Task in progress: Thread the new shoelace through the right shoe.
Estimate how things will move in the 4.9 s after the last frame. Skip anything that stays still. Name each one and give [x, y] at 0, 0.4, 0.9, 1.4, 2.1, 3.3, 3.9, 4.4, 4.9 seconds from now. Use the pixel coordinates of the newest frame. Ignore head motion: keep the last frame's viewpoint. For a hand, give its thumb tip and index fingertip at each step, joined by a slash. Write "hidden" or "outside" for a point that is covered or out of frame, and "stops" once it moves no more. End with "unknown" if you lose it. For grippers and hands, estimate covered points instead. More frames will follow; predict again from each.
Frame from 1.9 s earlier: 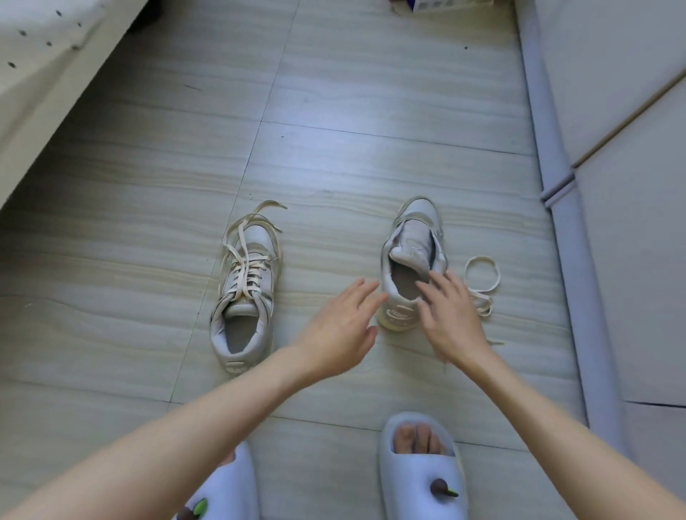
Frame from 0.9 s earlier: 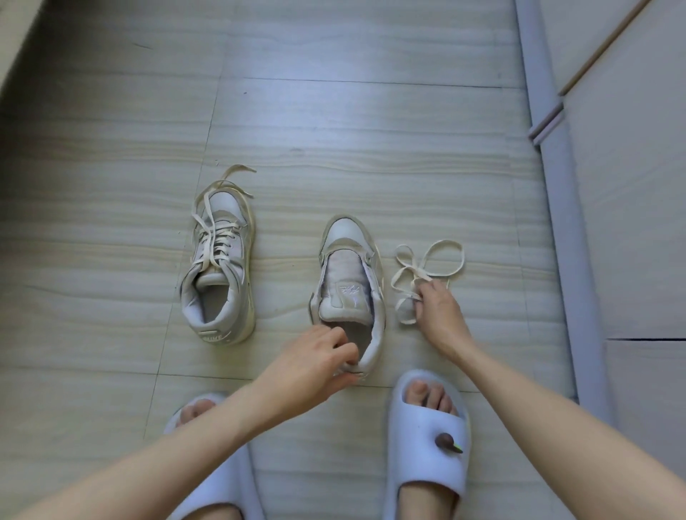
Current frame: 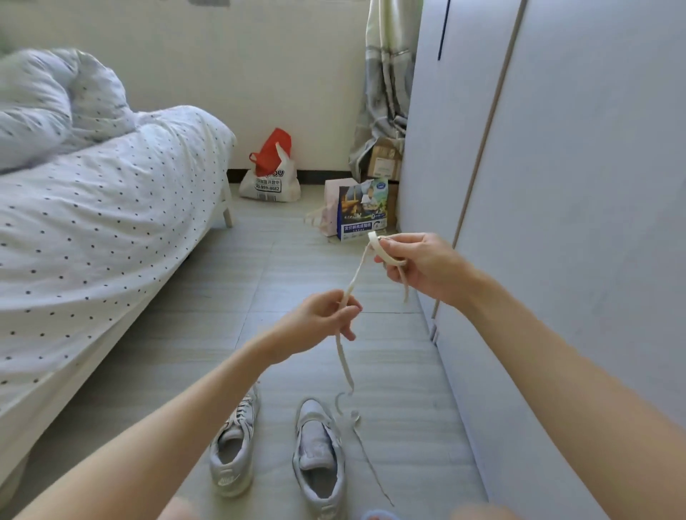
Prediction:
flat white shoelace: [347, 295] [313, 250] [368, 293] [322, 293] [313, 294] [316, 344] [333, 305] [330, 370] [343, 372]
left hand: [354, 309]/[361, 312] [304, 253]/[317, 268] [354, 281]/[353, 304] [311, 276]/[326, 289] [248, 271]/[260, 285] [282, 311]/[281, 304] [255, 309]/[260, 319] [272, 311]/[284, 305] [284, 320]/[285, 330]
right hand: [376, 242]/[368, 248] [460, 303]/[449, 293] [380, 299]/[367, 313] [343, 368]/[340, 348] [377, 310]/[370, 321] [359, 331]/[353, 350] [396, 302]/[391, 307] [349, 345]/[342, 372] [331, 309]/[317, 324]

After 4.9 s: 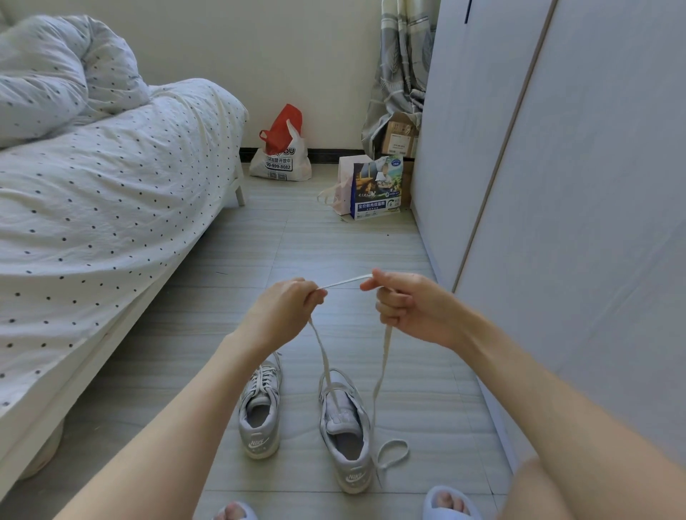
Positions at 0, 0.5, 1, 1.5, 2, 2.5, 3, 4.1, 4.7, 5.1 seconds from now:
white and grey sneaker: [345, 426] [345, 426] [345, 426] [345, 426] [345, 426] [345, 426] [345, 426] [349, 471] stops
flat white shoelace: [386, 332] [429, 322] [386, 340] [330, 344] [410, 335] [409, 350] [391, 438] [387, 411] stops
left hand: [319, 284]/[319, 296] [249, 316]/[258, 328] [292, 277]/[295, 269] [322, 273]/[320, 270] [291, 316]/[297, 328] [325, 352]/[328, 357] [313, 396]/[315, 395] [317, 444]/[318, 435] [336, 441]/[335, 432] [325, 443]/[333, 444]
right hand: [373, 271]/[357, 287] [440, 262]/[434, 262] [378, 321]/[378, 355] [347, 281]/[324, 306] [375, 281]/[372, 296] [372, 295]/[372, 307] [341, 400]/[334, 392] [337, 447]/[335, 432] stops

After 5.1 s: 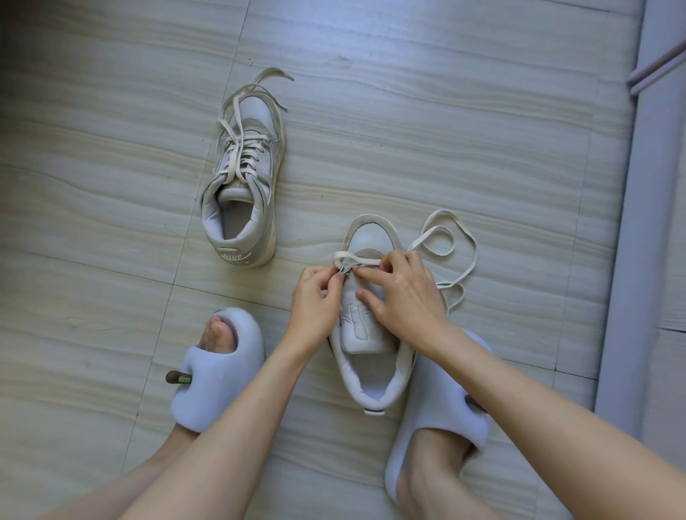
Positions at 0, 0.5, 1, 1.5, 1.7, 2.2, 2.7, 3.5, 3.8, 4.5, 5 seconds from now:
flat white shoelace: [445, 247] [444, 247] [422, 266] [428, 291] [429, 290] [437, 259] [436, 293] [406, 284] [384, 280] [430, 279] [465, 246]
left hand: [339, 274]/[350, 274] [341, 276]/[346, 269] [340, 272]/[346, 264] [339, 271]/[342, 261] [338, 271]/[344, 260] [340, 272]/[342, 261] [341, 271]/[339, 259] [359, 264]/[361, 263] [376, 270]/[379, 257] [378, 264]/[373, 270] [361, 244]/[358, 260]
right hand: [356, 288]/[354, 263] [354, 273]/[354, 263] [471, 274]/[467, 269] [551, 303]/[546, 308] [500, 295]/[497, 304] [385, 273]/[401, 283] [483, 303]/[497, 323] [402, 258]/[397, 243] [390, 279]/[387, 272] [427, 251]/[436, 266] [522, 230]/[536, 255]

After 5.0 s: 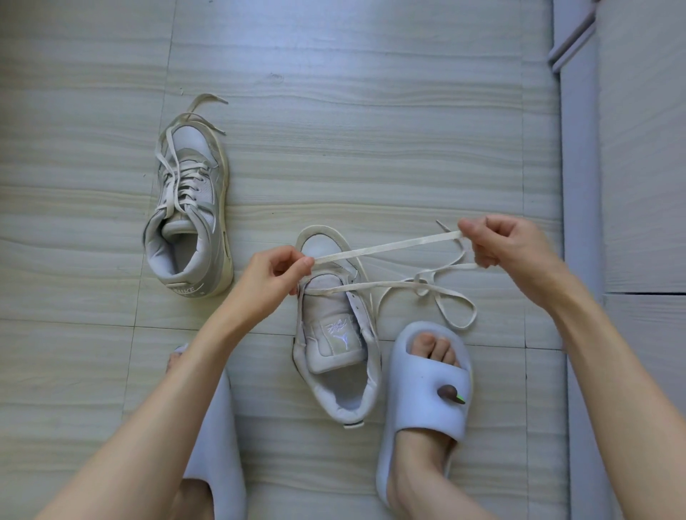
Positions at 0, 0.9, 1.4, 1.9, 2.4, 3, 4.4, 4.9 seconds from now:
white and grey sneaker: [333, 322] [333, 322] [333, 322] [333, 322] [344, 307] [325, 289] stops
flat white shoelace: [413, 243] [439, 232] [467, 204] [428, 261] [431, 253] [430, 245] [409, 219] [421, 255]
left hand: [310, 258]/[309, 274] [398, 267]/[406, 279] [385, 182]/[400, 178] [275, 261]/[298, 248] [315, 229]/[342, 242] [294, 219]/[336, 227] [388, 272]/[401, 251] [367, 281]/[385, 289]
right hand: [457, 221]/[474, 243] [503, 192]/[480, 205] [563, 199]/[529, 218] [533, 253]/[523, 245] [510, 243]/[489, 248] [515, 249]/[490, 261] [449, 188]/[423, 215] [496, 185]/[460, 200]

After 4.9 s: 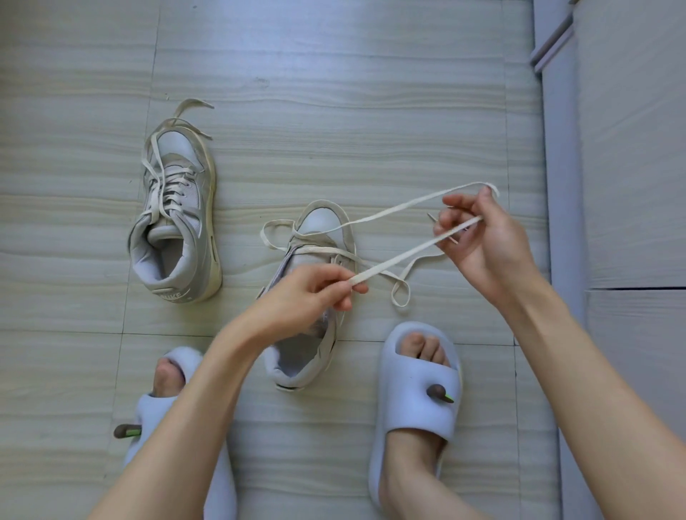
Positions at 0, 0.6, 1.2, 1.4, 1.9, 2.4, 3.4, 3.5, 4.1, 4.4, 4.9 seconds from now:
white and grey sneaker: [311, 268] [311, 268] [311, 268] [311, 268] [316, 305] [324, 303] [303, 297] [300, 296] [287, 300] [283, 299] [281, 309]
flat white shoelace: [407, 255] [385, 264] [374, 235] [374, 241] [368, 237] [365, 237] [378, 259] [379, 259] [375, 245] [376, 228] [379, 230]
left hand: [352, 283]/[370, 290] [354, 288]/[361, 291] [363, 268]/[355, 272] [339, 251]/[338, 240] [317, 260]/[320, 264] [324, 254]/[327, 253] [303, 249]/[307, 252] [303, 251]/[306, 254] [279, 209]/[282, 212] [263, 233]/[268, 239] [285, 251]/[277, 267]
right hand: [478, 185]/[443, 200] [364, 272]/[360, 283] [356, 265]/[361, 274] [364, 256]/[368, 262] [352, 257]/[352, 261] [350, 254]/[345, 263] [432, 226]/[429, 222] [437, 233]/[432, 228] [483, 177]/[479, 189] [502, 177]/[495, 199] [479, 201]/[476, 207]

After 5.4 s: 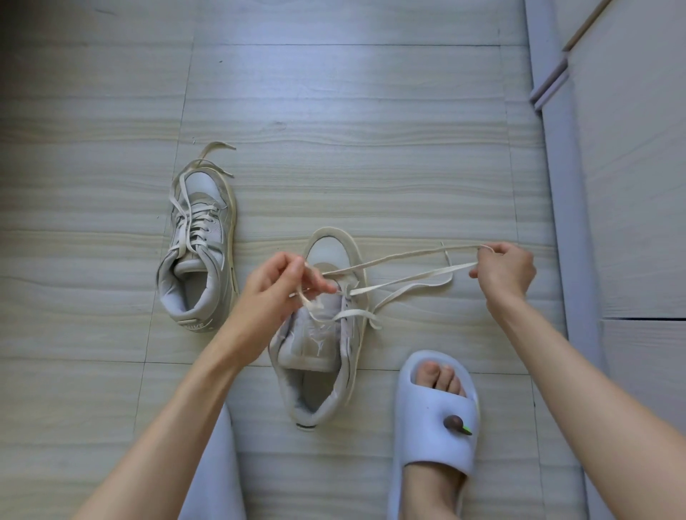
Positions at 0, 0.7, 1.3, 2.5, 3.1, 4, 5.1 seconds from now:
flat white shoelace: [397, 273] [390, 263] [381, 272] [365, 278] [351, 287] [353, 279] [318, 303]
left hand: [302, 257]/[310, 276] [330, 278]/[325, 289] [318, 294]/[315, 278] [284, 283]/[290, 281] [330, 296]/[332, 285] [317, 288]/[315, 296] [286, 273]/[297, 288]
right hand: [488, 254]/[473, 250] [462, 234]/[445, 245] [437, 264]/[420, 256] [415, 258]/[398, 261] [353, 291]/[349, 285] [383, 255]/[374, 269] [345, 315]/[352, 277]

